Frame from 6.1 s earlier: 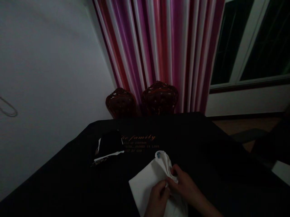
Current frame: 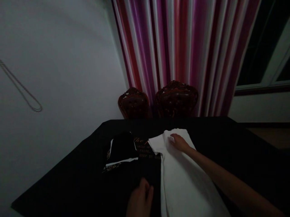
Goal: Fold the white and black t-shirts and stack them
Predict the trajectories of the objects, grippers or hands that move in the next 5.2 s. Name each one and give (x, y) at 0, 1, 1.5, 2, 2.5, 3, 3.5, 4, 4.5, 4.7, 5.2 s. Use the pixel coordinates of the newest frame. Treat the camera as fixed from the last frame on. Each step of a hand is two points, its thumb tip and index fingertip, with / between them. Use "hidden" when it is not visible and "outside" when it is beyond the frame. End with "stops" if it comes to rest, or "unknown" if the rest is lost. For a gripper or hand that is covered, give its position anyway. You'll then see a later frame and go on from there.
white t-shirt with small chest emblem: (184, 175) (179, 168) (189, 185) (188, 198) (192, 200) (193, 196) (196, 199) (198, 203) (205, 214) (196, 169) (186, 165)
right hand: (169, 141)/(169, 135) (165, 151)/(169, 140) (200, 212)/(195, 181) outside/(218, 206) outside outside outside outside unknown

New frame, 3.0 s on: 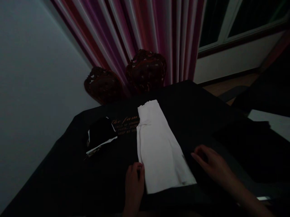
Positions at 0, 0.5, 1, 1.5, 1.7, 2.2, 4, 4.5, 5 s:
white t-shirt with small chest emblem: (159, 148) (158, 149) (159, 151) (161, 156) (154, 131) (153, 129) hidden (270, 143) (270, 143)
black t-shirt with Chanel logo: (101, 133) (101, 133) (101, 133) (101, 133) (101, 133) (101, 133) (97, 135) (95, 129) (157, 142)
left hand: (142, 167)/(143, 168) (143, 170)/(143, 173) (144, 168)/(144, 170) (136, 170)/(139, 170) (135, 133)/(135, 131) (148, 137)/(145, 138) (116, 138)/(111, 133) (95, 131)/(97, 129) (162, 161)/(164, 163)
right hand: (192, 156)/(197, 158) (189, 173)/(193, 176) (190, 176)/(184, 169) unknown

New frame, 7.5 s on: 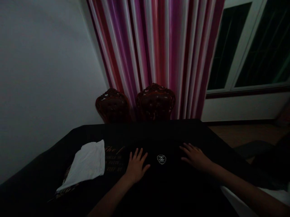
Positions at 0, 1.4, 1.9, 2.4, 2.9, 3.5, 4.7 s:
black t-shirt with Chanel logo: (159, 175) (166, 187) (142, 200) (141, 192) (144, 192) (141, 184) (147, 206)
right hand: (183, 157)/(181, 148) (203, 146)/(206, 149) (149, 129)/(150, 127) (129, 148)/(130, 145) (132, 164)/(138, 150) (132, 164)/(138, 150) (138, 165)/(140, 154)

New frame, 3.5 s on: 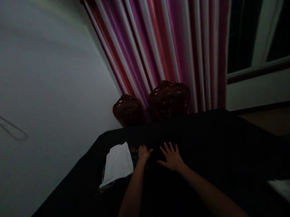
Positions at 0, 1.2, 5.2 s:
black t-shirt with Chanel logo: (170, 181) (182, 200) (182, 200)
plain white t-shirt: (118, 164) (118, 164) (136, 186)
left hand: (151, 150)/(146, 148) outside (146, 203)/(152, 203)
right hand: (157, 162)/(161, 148) (164, 162)/(164, 151) unknown

